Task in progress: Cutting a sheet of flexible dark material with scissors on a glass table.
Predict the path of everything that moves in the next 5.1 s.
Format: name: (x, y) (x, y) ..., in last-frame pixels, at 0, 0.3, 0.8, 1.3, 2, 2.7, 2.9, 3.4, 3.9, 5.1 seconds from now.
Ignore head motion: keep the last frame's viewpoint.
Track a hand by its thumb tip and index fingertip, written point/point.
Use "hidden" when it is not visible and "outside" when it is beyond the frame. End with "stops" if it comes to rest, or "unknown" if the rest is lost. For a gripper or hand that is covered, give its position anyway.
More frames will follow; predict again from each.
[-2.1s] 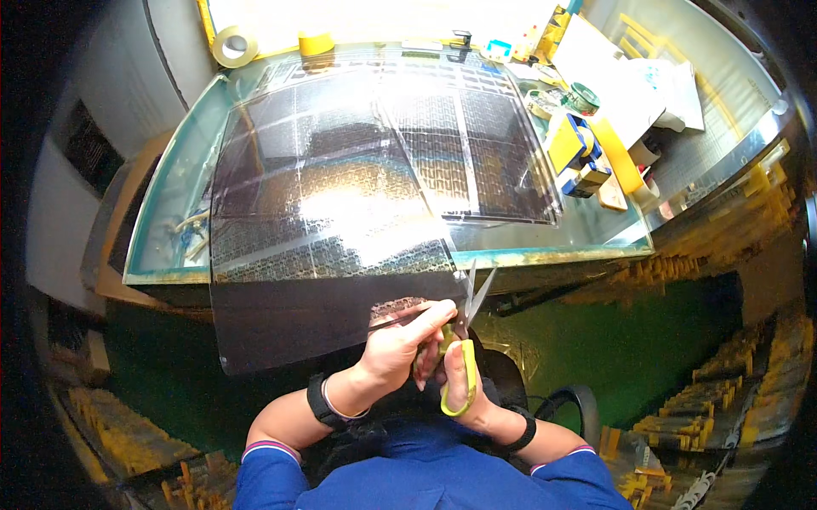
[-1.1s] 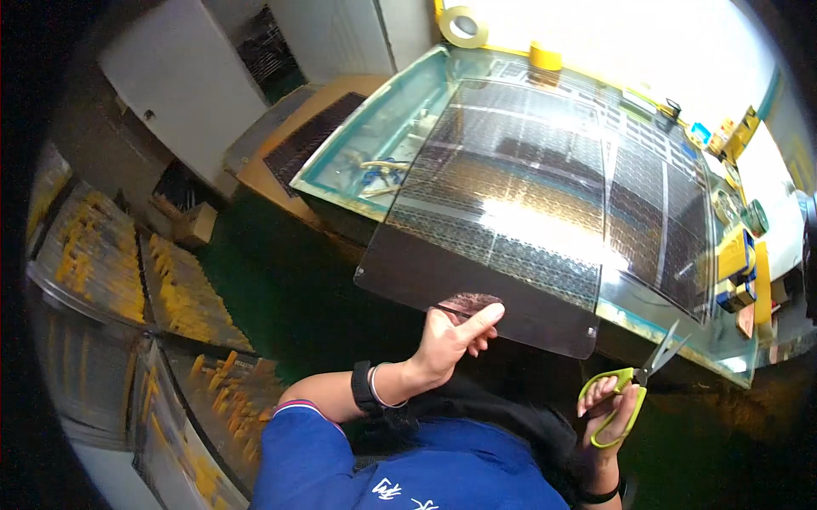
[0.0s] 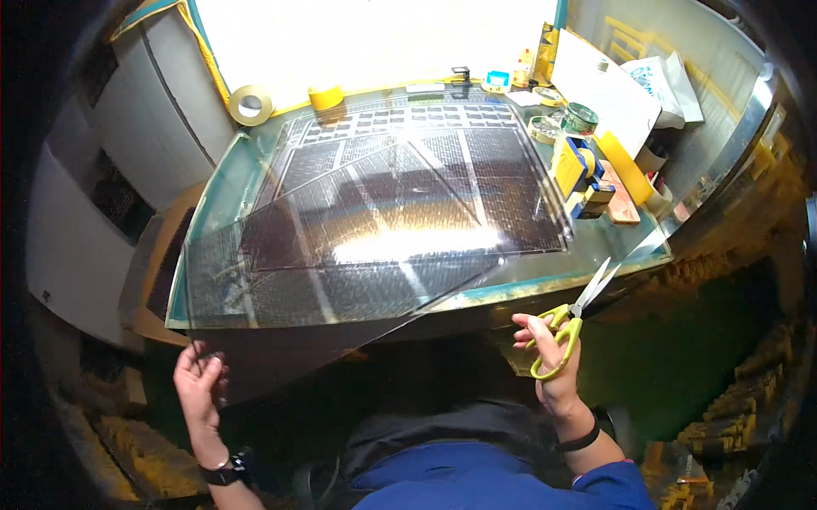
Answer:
scissors with yellow-green handles: (574, 311) (529, 308) (504, 365) (482, 378) (480, 379) (490, 363) (478, 357) (478, 357) (478, 370) (483, 376)
dark translucent patterned film sheet: (332, 261) (335, 267) (325, 270) (328, 273) (327, 275) (329, 281) (329, 286) (331, 285) (334, 274) (333, 277)
left hand: (214, 360)/(201, 342) (204, 335)/(188, 318) (440, 335)/(451, 341) (446, 329)/(459, 335) (451, 337)/(460, 338) (455, 324)/(466, 336) (472, 327)/(477, 336) (471, 331)/(479, 343) (458, 341)/(462, 343) (457, 353)/(463, 359)
right hand: (537, 320)/(533, 322) (486, 331)/(500, 328) (488, 381)/(483, 388) (470, 393)/(474, 411) (467, 396)/(478, 415) (476, 375)/(456, 381) (462, 368)/(446, 361) (460, 364)/(445, 347) (474, 383)/(460, 401) (464, 390)/(479, 407)

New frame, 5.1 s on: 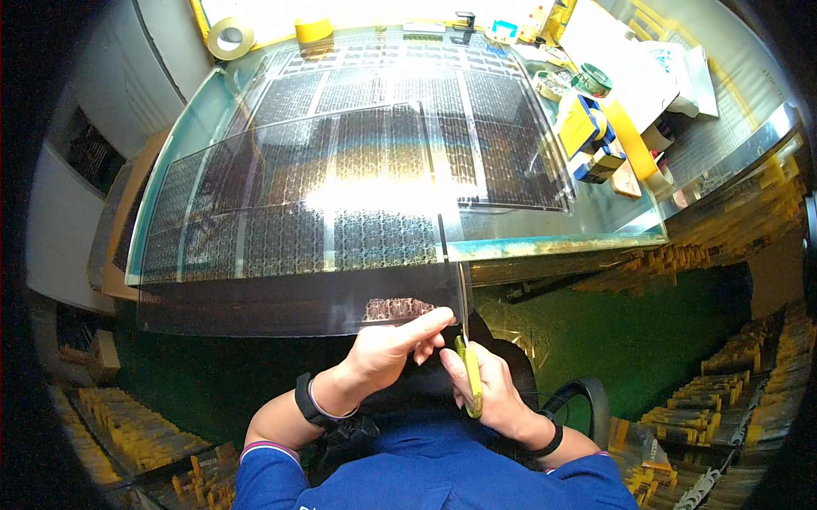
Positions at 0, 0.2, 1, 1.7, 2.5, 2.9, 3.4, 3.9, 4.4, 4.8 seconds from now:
scissors with yellow-green handles: (466, 342) (466, 341) (475, 332) (480, 337) (482, 331) (486, 321) (492, 313) (503, 304) (513, 293) (520, 283)
dark translucent patterned film sheet: (304, 219) (303, 222) (315, 236) (313, 235) (322, 241) (327, 243) (334, 248) (345, 255) (354, 258) (359, 264)
left hand: (441, 315)/(447, 322) (442, 318)/(446, 328) (455, 344)/(459, 364) (446, 330)/(460, 351) (461, 349)/(461, 375) (467, 360)/(470, 381) (473, 372)/(469, 395) (477, 387)/(475, 411) (478, 402)/(475, 422) (481, 403)/(473, 432)
right hand: (445, 357)/(459, 376) (446, 358)/(461, 377) (459, 352)/(461, 357) (462, 360)/(457, 370) (470, 357)/(464, 358) (470, 341)/(474, 355) (475, 333)/(478, 345) (483, 320)/(485, 332) (493, 310)/(490, 318) (500, 299)/(495, 312)

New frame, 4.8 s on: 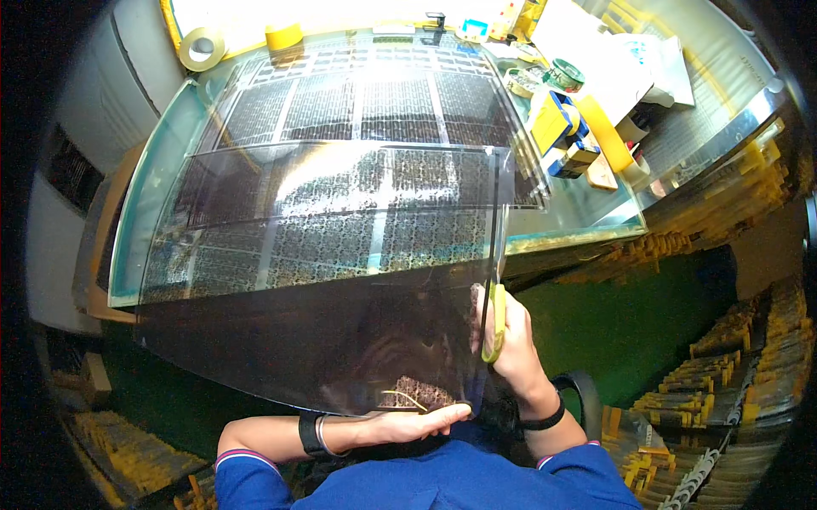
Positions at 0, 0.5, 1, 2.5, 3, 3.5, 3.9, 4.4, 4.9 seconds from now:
scissors with yellow-green handles: (498, 283) (510, 272) (525, 257) (446, 323) (445, 331) (498, 285) (484, 290) (471, 221) (468, 195)
dark translucent patterned film sheet: (336, 273) (345, 273) (348, 275) (295, 220) (298, 218) (216, 186) (191, 146) (340, 141) (340, 141)
left hand: (468, 405)/(462, 434) (468, 417)/(456, 441) (466, 429)/(444, 447) (430, 295)/(432, 315) (423, 303)/(428, 314) (186, 318)/(178, 304) (129, 302)/(125, 280) (177, 212)/(173, 194) (141, 343)/(134, 342)
right hand: (478, 300)/(474, 313) (490, 292)/(485, 294) (502, 277)/(498, 277) (431, 341)/(408, 342) (447, 348)/(420, 365) (472, 305)/(463, 304) (459, 311)/(459, 316) (456, 240)/(487, 201) (471, 191)/(467, 200)

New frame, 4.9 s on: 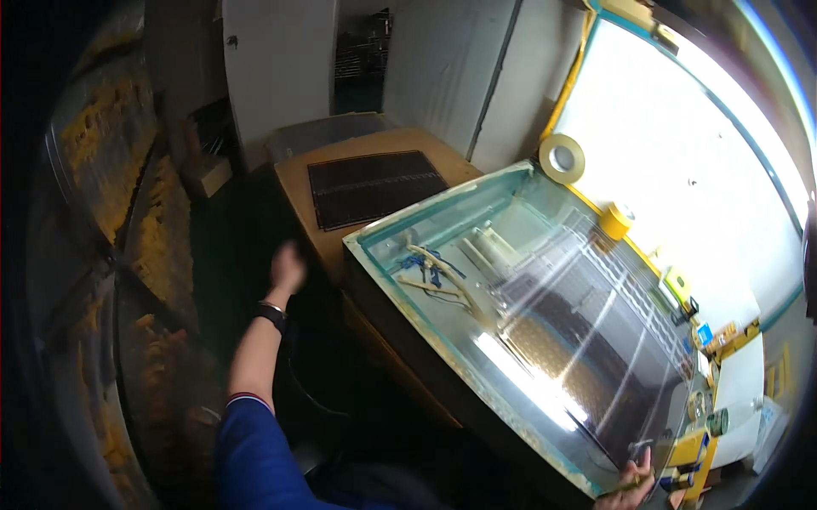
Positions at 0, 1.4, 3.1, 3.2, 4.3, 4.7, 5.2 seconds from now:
scissors with yellow-green handles: (634, 469) hidden outside outside outside outside outside
dark translucent patterned film sheet: (374, 187) (381, 194) (551, 400) (548, 400) (603, 392) (582, 412) (577, 415)
left hand: (299, 259)/(293, 247) (335, 259)/(329, 259) (387, 328)/(390, 331) (388, 326)/(392, 338) (495, 436)/(498, 436) (533, 469)/(533, 473) (569, 499)/(564, 502)
right hand: (639, 470)/(630, 470) (632, 473)/(637, 464) outside outside outside outside outside/(511, 507)

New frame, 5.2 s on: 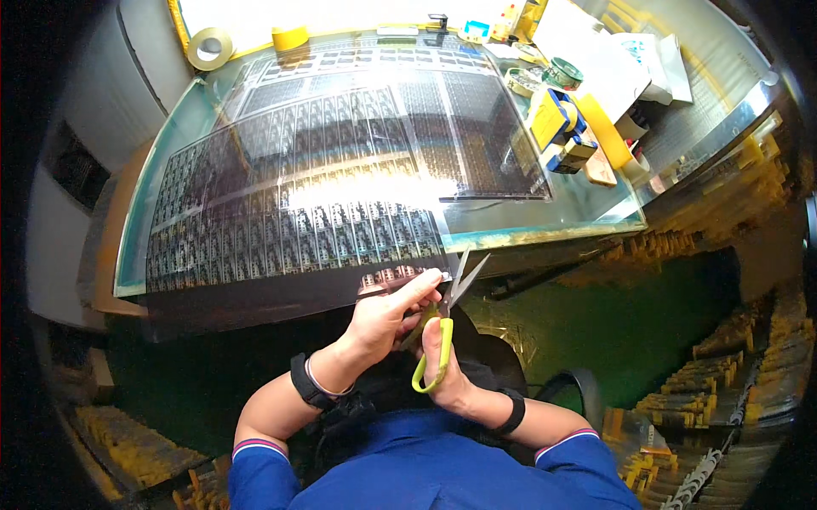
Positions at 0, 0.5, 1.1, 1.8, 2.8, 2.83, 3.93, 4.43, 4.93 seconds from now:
scissors with yellow-green handles: (446, 312) (438, 314) (437, 327) (443, 340) (448, 334) (447, 334) (464, 314) (468, 303) (471, 290)
dark translucent patterned film sheet: (294, 210) (292, 215) (282, 222) (278, 219) (283, 235) (283, 236) (303, 253) (310, 256) (317, 258)
left hand: (429, 278)/(437, 284) (434, 285)/(438, 295) (414, 297)/(421, 299) (406, 308)/(413, 314) (427, 333)/(426, 352) (428, 335)/(427, 353) (451, 377)/(450, 395) (453, 388)/(461, 402) (453, 397)/(454, 417)
right hand: (427, 322)/(402, 332) (423, 321)/(404, 325) (428, 343)/(415, 360) (424, 359)/(441, 377) (428, 352)/(435, 361) (428, 351)/(434, 357) (446, 342)/(447, 343) (453, 323)/(454, 333) (455, 313)/(450, 309)

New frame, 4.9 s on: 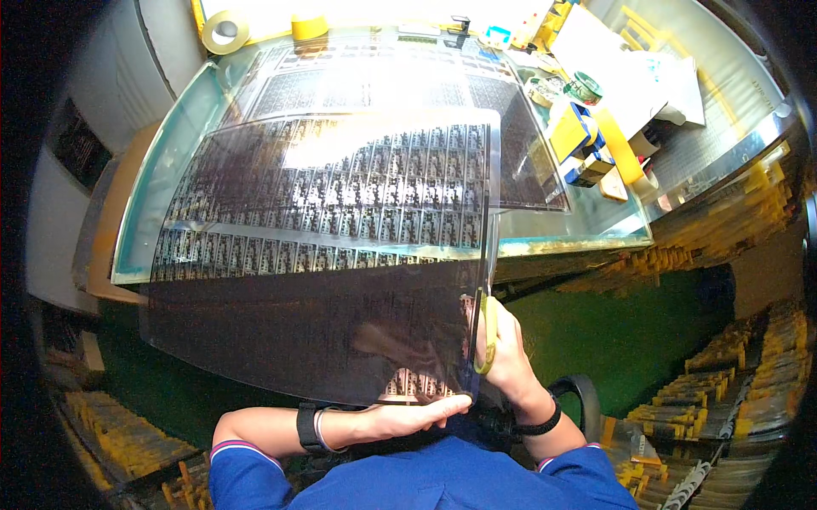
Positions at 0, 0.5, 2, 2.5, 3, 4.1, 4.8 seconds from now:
scissors with yellow-green handles: (489, 296) (498, 282) (552, 237) (511, 283) (452, 346) (459, 337) (485, 310)
dark translucent patterned film sheet: (332, 255) (338, 256) (363, 252) (332, 202) (301, 200) (307, 202) (226, 192)
left hand: (465, 401)/(463, 421) (466, 409)/(460, 429) (459, 419)/(453, 443) (249, 353)/(261, 369) (432, 282)/(441, 289) (427, 315)/(430, 316) (212, 305)/(177, 279)
right hand: (472, 318)/(467, 314) (479, 301)/(473, 299) (530, 261)/(526, 251) (486, 293)/(485, 315) (433, 360)/(434, 377) (457, 359)/(441, 378) (467, 327)/(458, 334)

